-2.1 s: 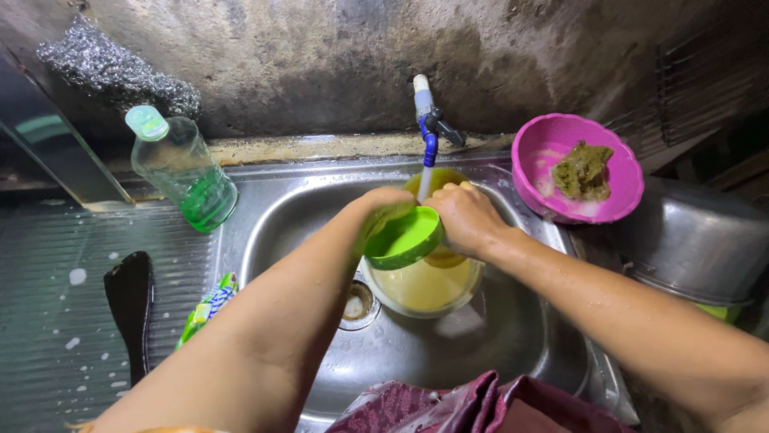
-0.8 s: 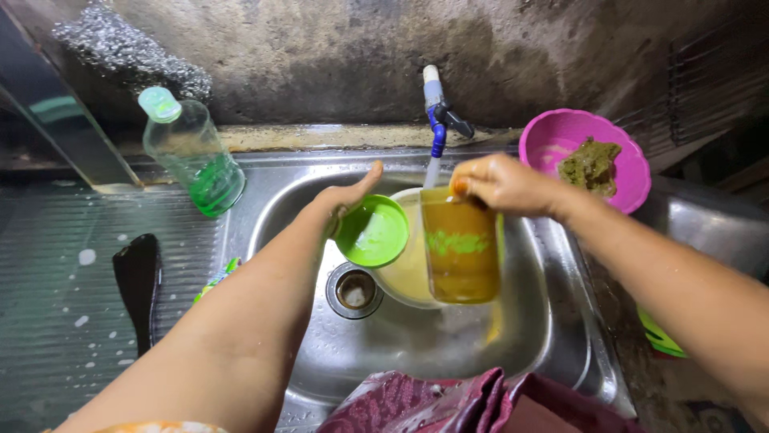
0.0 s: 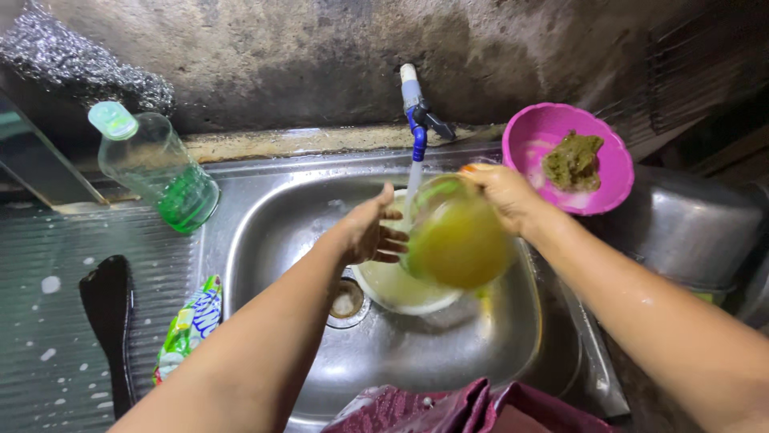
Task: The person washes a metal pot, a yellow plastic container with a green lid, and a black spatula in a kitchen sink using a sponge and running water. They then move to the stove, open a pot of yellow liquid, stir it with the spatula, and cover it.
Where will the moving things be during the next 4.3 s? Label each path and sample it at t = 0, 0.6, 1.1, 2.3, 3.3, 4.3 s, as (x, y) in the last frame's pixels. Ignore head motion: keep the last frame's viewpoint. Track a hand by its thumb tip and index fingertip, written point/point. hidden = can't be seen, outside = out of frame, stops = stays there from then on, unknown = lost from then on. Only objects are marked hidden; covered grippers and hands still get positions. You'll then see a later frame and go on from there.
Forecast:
yellow plastic mug with green handle: (457, 235) (399, 229) (385, 268) (362, 322) (406, 252) (423, 237)
green plastic lid: (394, 251) (430, 269) (430, 269) (430, 269) (452, 226) (480, 249)
left hand: (391, 193)/(405, 219) (414, 232)/(400, 198) (406, 264)/(386, 259) (367, 318)/(377, 296) (405, 250)/(410, 212) (409, 199)/(416, 195)
right hand: (468, 172)/(463, 181) (436, 184)/(436, 175) (432, 275)/(442, 247) (422, 256)/(418, 247) (464, 210)/(451, 212) (467, 226)/(453, 218)

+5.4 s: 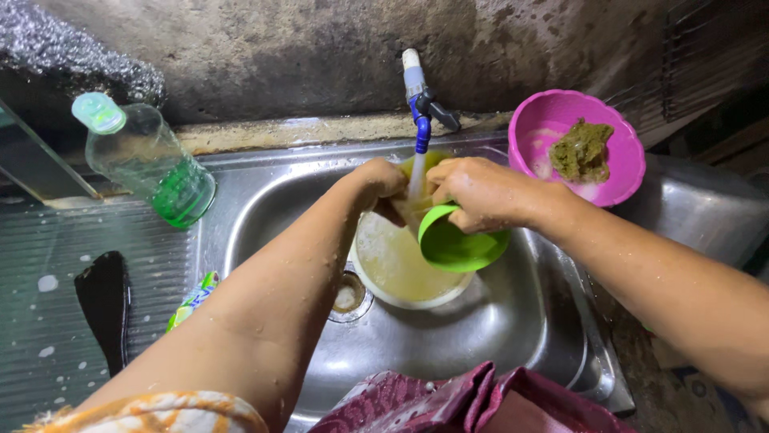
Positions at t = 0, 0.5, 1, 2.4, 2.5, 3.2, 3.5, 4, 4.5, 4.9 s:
yellow plastic mug with green handle: (427, 202) (422, 213) (423, 194) (411, 226) (408, 228) (375, 275) (302, 291) (359, 262) (307, 253) (281, 261)
green plastic lid: (463, 238) (470, 243) (436, 245) (457, 119) (467, 118) (404, 194) (399, 190) (346, 187) (411, 164) (340, 227)
left hand: (407, 194)/(413, 196) (401, 178)/(414, 184) (434, 236)/(432, 181) (409, 251)/(398, 192) (405, 253)/(397, 194) (353, 256)/(373, 264) (285, 245)/(322, 266) (370, 213)/(381, 251) (278, 216)/(317, 216) (228, 256)/(284, 226)
right hand: (457, 219)/(441, 211) (461, 223)/(449, 215) (430, 218)/(425, 211) (446, 118)/(449, 77) (454, 117)/(464, 75) (413, 196)/(406, 195) (422, 175)/(415, 172) (389, 169)/(345, 137) (445, 150)/(435, 128) (385, 233)/(351, 193)

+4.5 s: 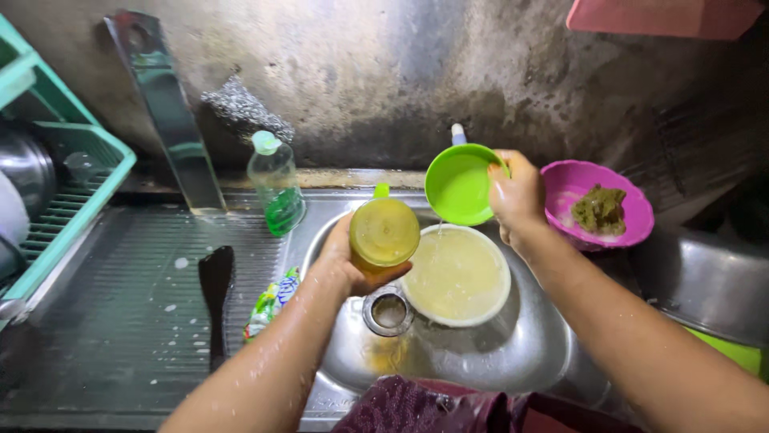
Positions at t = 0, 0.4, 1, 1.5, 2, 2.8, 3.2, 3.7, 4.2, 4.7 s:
yellow plastic mug with green handle: (383, 238) (342, 252) (297, 282) (303, 294) (274, 319) (208, 392) (184, 330) (88, 214) (93, 206) (82, 208)
green plastic lid: (465, 184) (414, 211) (391, 220) (362, 232) (317, 268) (332, 300) (255, 272) (97, 159) (110, 162) hidden
left hand: (368, 208)/(394, 212) (335, 227)/(374, 211) (321, 243)/(365, 222) (322, 248)/(362, 223) (304, 252)/(356, 235) (290, 270)/(340, 274) (202, 291)/(260, 275) (65, 285)/(26, 250) (51, 279)/(36, 246) (52, 268)/(7, 236)
right hand: (491, 173)/(485, 157) (446, 214)/(428, 183) (418, 233)/(392, 200) (387, 251)/(359, 213) (314, 320)/(291, 285) (335, 251)/(307, 240) (244, 234)/(231, 223) (136, 153)/(130, 148) (135, 135)/(143, 153) (128, 145)/(131, 160)

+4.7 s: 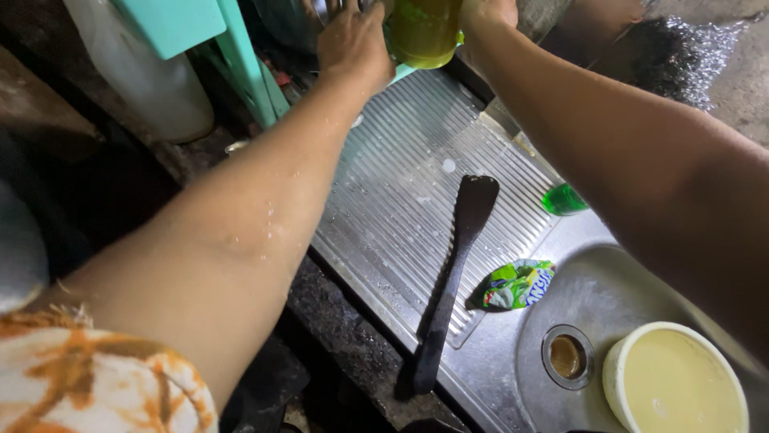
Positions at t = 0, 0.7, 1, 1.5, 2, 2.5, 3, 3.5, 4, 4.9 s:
yellow plastic mug with green handle: (427, 26) (485, 32) stops
black spatula: (453, 277) (461, 268) (454, 269) (467, 253) (488, 240) (633, 316) (653, 381) (674, 391) (592, 349) (589, 350)
green dish soap sachet: (514, 285) (514, 285) (513, 271) (525, 191) (556, 125) stops
left hand: (380, 69)/(378, 9) (456, 277)/(447, 234) (441, 257)/(433, 254) (443, 242)/(441, 237) (471, 248)/(464, 231) (440, 175)/(432, 162) (477, 202)/(486, 173) (630, 325)/(617, 335) (591, 313)/(585, 325) (579, 307)/(575, 311)
right hand: outside/(482, 8) (489, 246)/(509, 228) (502, 255)/(527, 245) (536, 180)/(546, 174) (494, 188)/(488, 193) (574, 289)/(574, 278) (604, 369)/(601, 360) (639, 366)/(627, 346) (674, 357)/(653, 355) (681, 346)/(665, 344)

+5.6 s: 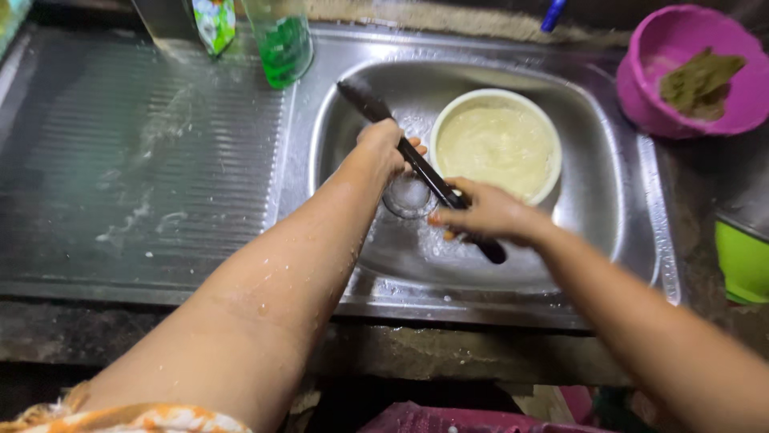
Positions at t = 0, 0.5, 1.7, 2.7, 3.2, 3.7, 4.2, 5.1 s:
black spatula: (421, 168) (482, 222) (510, 225) (112, 272) hidden hidden hidden hidden
left hand: (397, 133)/(402, 135) (401, 196)/(399, 178) (467, 247)/(435, 200) unknown
right hand: (438, 215)/(439, 192) (491, 256)/(474, 225) (537, 261)/(510, 219) (185, 350)/(205, 294) unknown

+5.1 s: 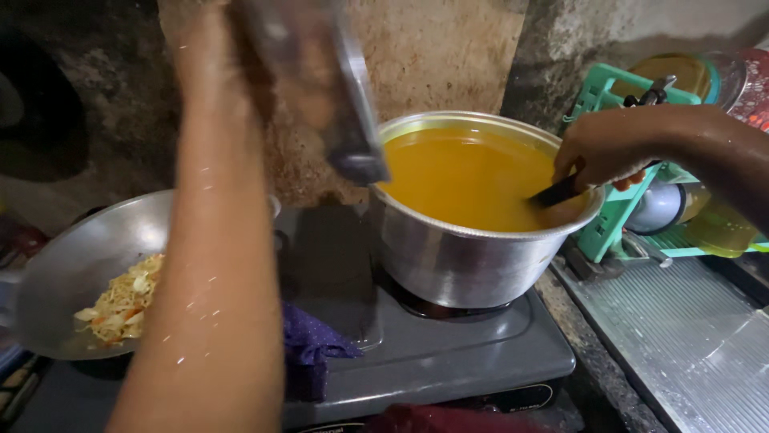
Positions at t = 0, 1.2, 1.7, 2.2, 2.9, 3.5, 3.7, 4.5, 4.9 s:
black spatula: (571, 186) (562, 186) (548, 190) (517, 187) (535, 162) (584, 175) (532, 190) (551, 156) (596, 157)
metal pot lid with black knob: (324, 84) (349, 203) (347, 212) (342, 214) (337, 197) (332, 201) stops
left hand: outside (307, 190)/(301, 180) (302, 172)/(292, 168) (416, 146)/(403, 122) (408, 154)/(382, 126) (407, 150)/(386, 123) (404, 149)/(380, 123) stops
right hand: (578, 183)/(568, 189) (612, 187)/(564, 148) (589, 181)/(556, 140) (504, 181)/(505, 172) (523, 165)/(529, 154) (568, 150)/(566, 171) (524, 185)/(518, 189) (539, 155)/(545, 149) (567, 163)/(571, 157)

